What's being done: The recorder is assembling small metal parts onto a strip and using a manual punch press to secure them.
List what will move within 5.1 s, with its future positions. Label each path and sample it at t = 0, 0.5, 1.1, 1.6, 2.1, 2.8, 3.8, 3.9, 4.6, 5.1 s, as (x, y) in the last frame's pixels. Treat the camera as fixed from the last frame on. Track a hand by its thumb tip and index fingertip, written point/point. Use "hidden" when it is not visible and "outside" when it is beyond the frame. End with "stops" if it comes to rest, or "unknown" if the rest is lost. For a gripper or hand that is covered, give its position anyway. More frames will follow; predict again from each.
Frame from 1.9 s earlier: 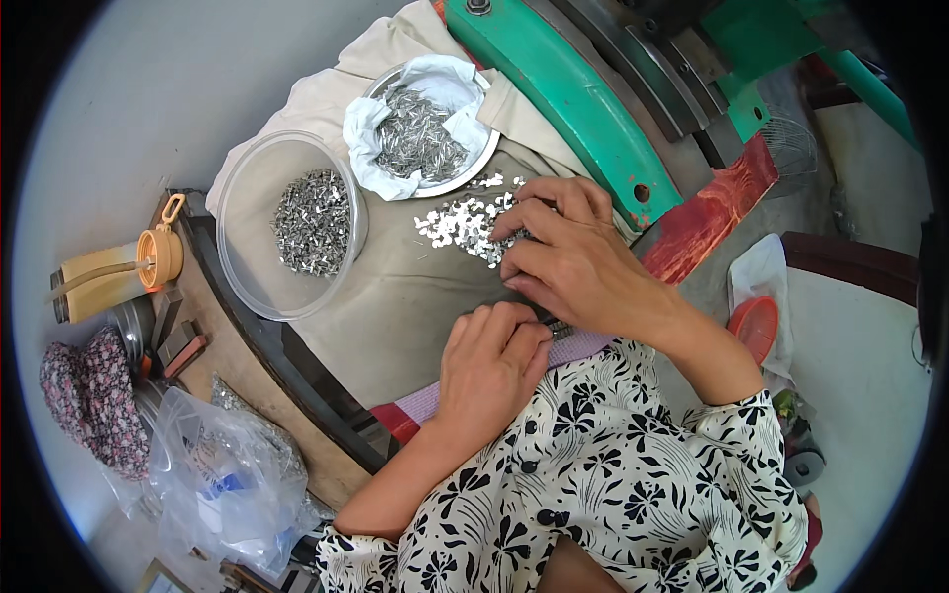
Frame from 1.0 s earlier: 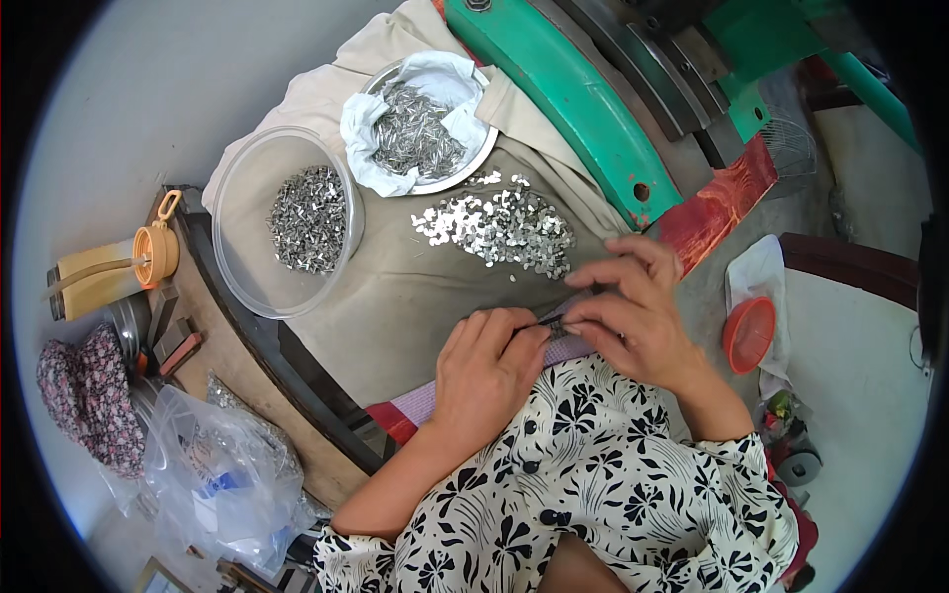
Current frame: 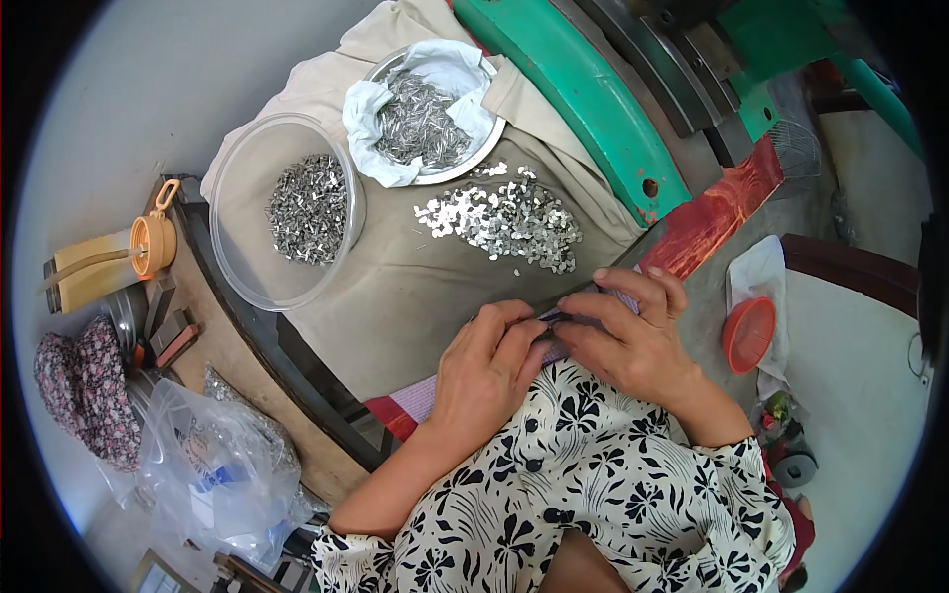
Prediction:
slotted dark metal jig strip: (546, 326) (545, 329) (498, 347) (524, 336) (530, 341) (492, 332) (476, 338) (475, 338) (491, 329) (486, 326)
left hand: (537, 347)/(536, 327) (531, 350)/(529, 328) (431, 351)/(427, 340) (495, 370)/(488, 343) (495, 370)/(497, 344) (464, 361)/(447, 337) (469, 356)/(448, 334) (469, 355)/(448, 334) (468, 354)/(446, 334) (462, 354)/(440, 336)
right hand: (571, 344)/(568, 335) (578, 341)/(570, 331) (504, 330)/(495, 319) (503, 251)/(500, 241) (556, 305)/(549, 282) (558, 325)/(545, 305) (515, 337)/(503, 308) (515, 336)/(503, 308) outside (571, 560)/(548, 566)

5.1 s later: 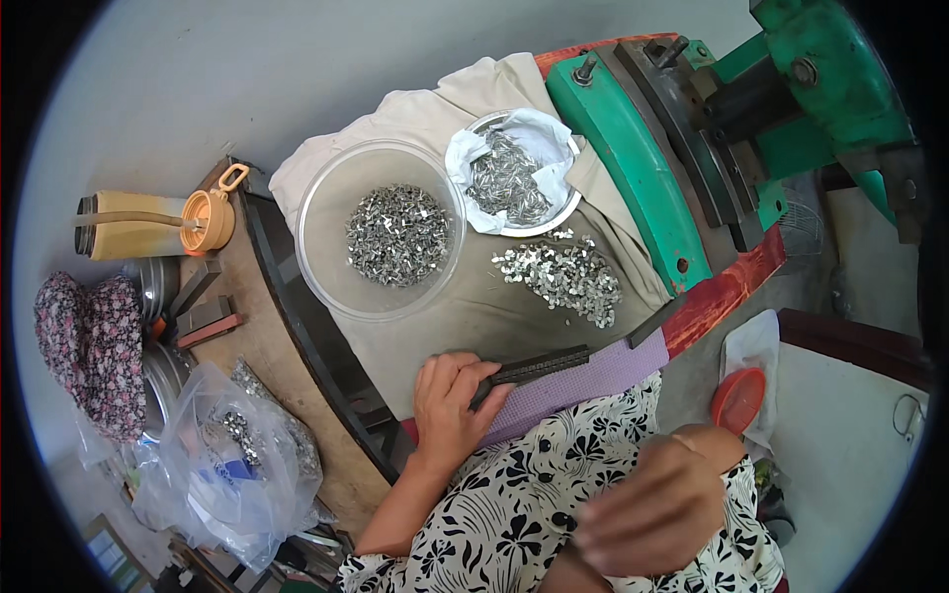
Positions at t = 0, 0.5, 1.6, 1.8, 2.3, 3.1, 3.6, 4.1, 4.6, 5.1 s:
right hand: (614, 558)/(594, 565) outside (566, 387)/(551, 374) (570, 388)/(553, 374) (565, 381)/(555, 367) (557, 359)/(559, 349) (562, 328)/(551, 318) (563, 342)/(560, 333) (564, 384)/(553, 367) (624, 366)/(623, 349)

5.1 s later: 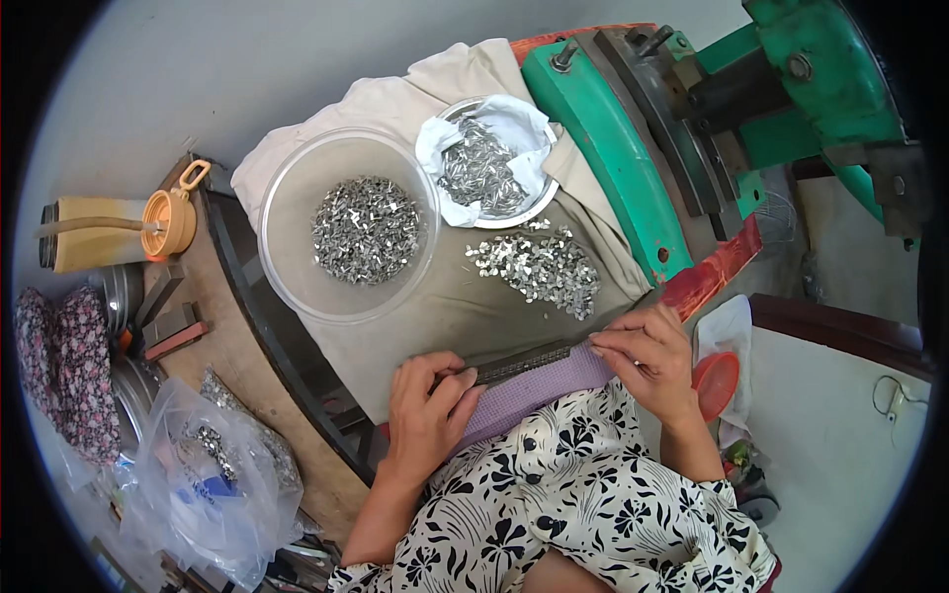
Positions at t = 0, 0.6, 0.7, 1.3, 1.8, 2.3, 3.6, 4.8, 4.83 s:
left hand: (473, 393)/(466, 379) (474, 391)/(467, 375) (473, 390)/(466, 375) (472, 391)/(463, 372) (463, 400)/(451, 379) (489, 396)/(482, 377) (502, 187)/(493, 159) (481, 153)/(472, 144) (481, 153)/(471, 143)
right hand: (598, 355)/(596, 338) (555, 396)/(529, 374) (554, 392)/(527, 369) (611, 325)/(611, 308) (509, 196)/(503, 177) (479, 188)/(472, 176) (496, 158)/(492, 163) (504, 147)/(482, 151) (505, 148)/(482, 148)

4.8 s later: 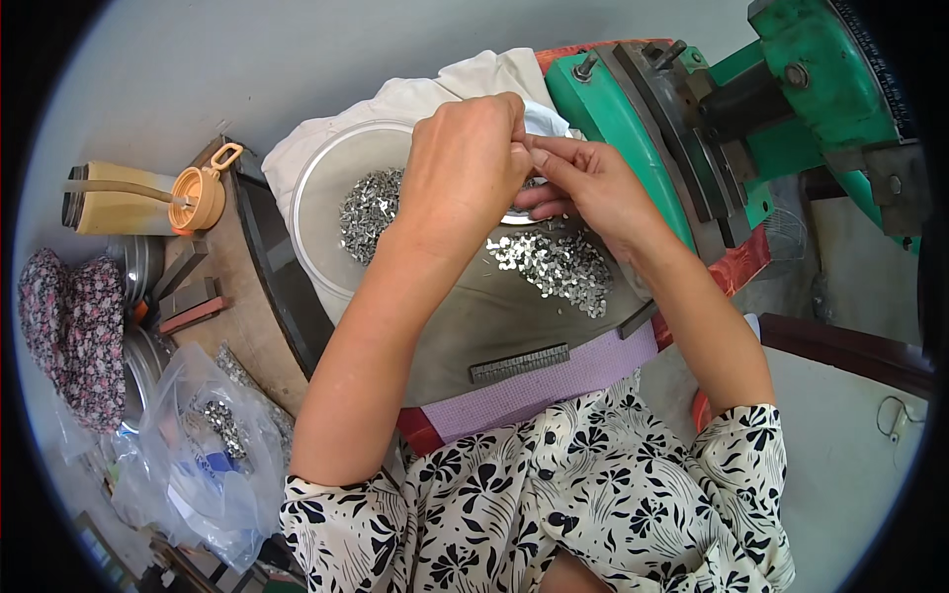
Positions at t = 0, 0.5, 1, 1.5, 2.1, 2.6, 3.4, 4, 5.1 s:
slotted dark metal jig strip: (519, 363) (519, 363) (519, 363) (519, 363) (519, 363) (528, 363) (505, 370) (488, 370) (492, 376)
left hand: (505, 153)/(496, 143) (521, 148)/(506, 143) (507, 134)/(507, 136) (508, 145)/(508, 137) (510, 351)/(512, 341) (519, 377)/(517, 366) (478, 394)/(465, 378) (479, 386)/(470, 369) (473, 388)/(471, 369)
right hand: (527, 149)/(506, 150) (530, 140)/(509, 154) (531, 124)/(512, 138) (528, 121)/(514, 131) (523, 177)/(531, 170) (523, 338)/(518, 325) (516, 347)/(516, 337) (486, 365)/(490, 352) (490, 368)/(496, 353)

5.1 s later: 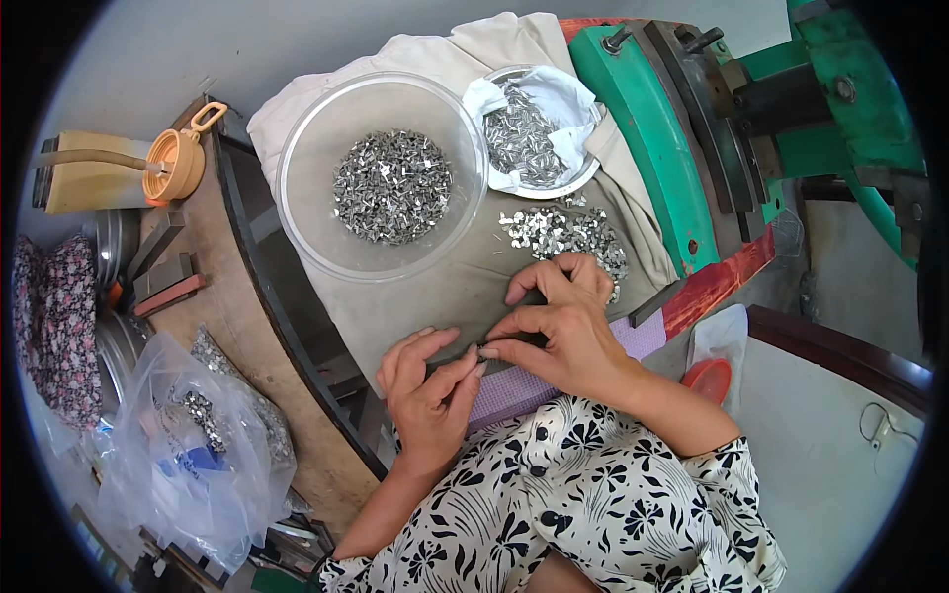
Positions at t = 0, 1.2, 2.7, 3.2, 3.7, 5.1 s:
slotted dark metal jig strip: (497, 362) (512, 359) (525, 356) (529, 356) (533, 354) (520, 357)
right hand: (495, 354)/(502, 337) (526, 360)/(529, 344) (548, 352)/(553, 335) (572, 346)/(575, 330) (586, 341)/(588, 328) (542, 343)/(541, 333)

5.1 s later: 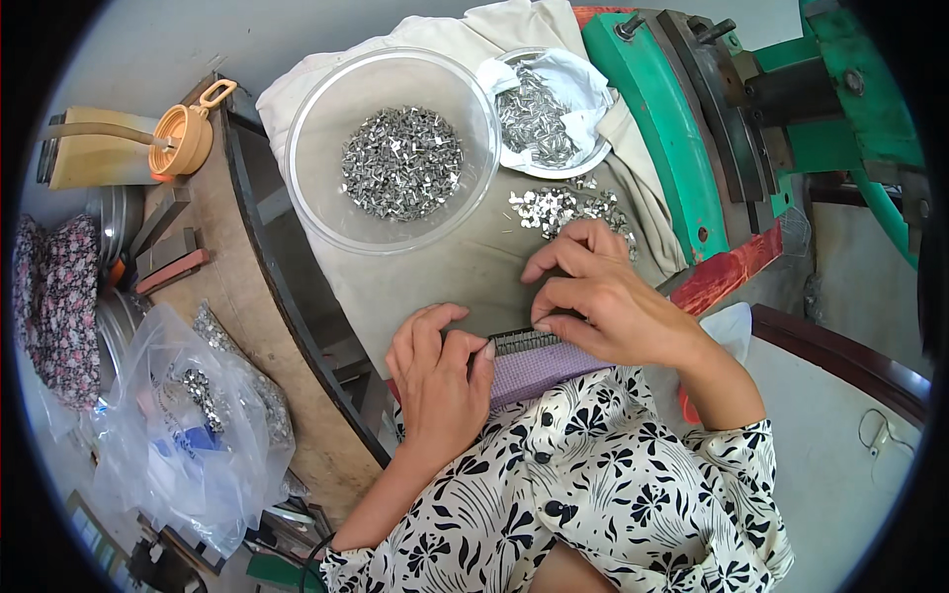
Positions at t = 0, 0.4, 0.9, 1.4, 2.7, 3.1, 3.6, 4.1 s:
plain dark metal bar: (675, 283) (675, 283) (675, 283) (675, 283) (675, 283) (675, 283) (657, 292) (657, 294)
right hand: (549, 327)/(548, 317) (543, 332)/(544, 324) (618, 324)/(618, 309) (600, 327)/(598, 315) (588, 200)/(585, 186) (678, 322)/(683, 304) (664, 318)/(676, 279) (670, 312)/(677, 284)

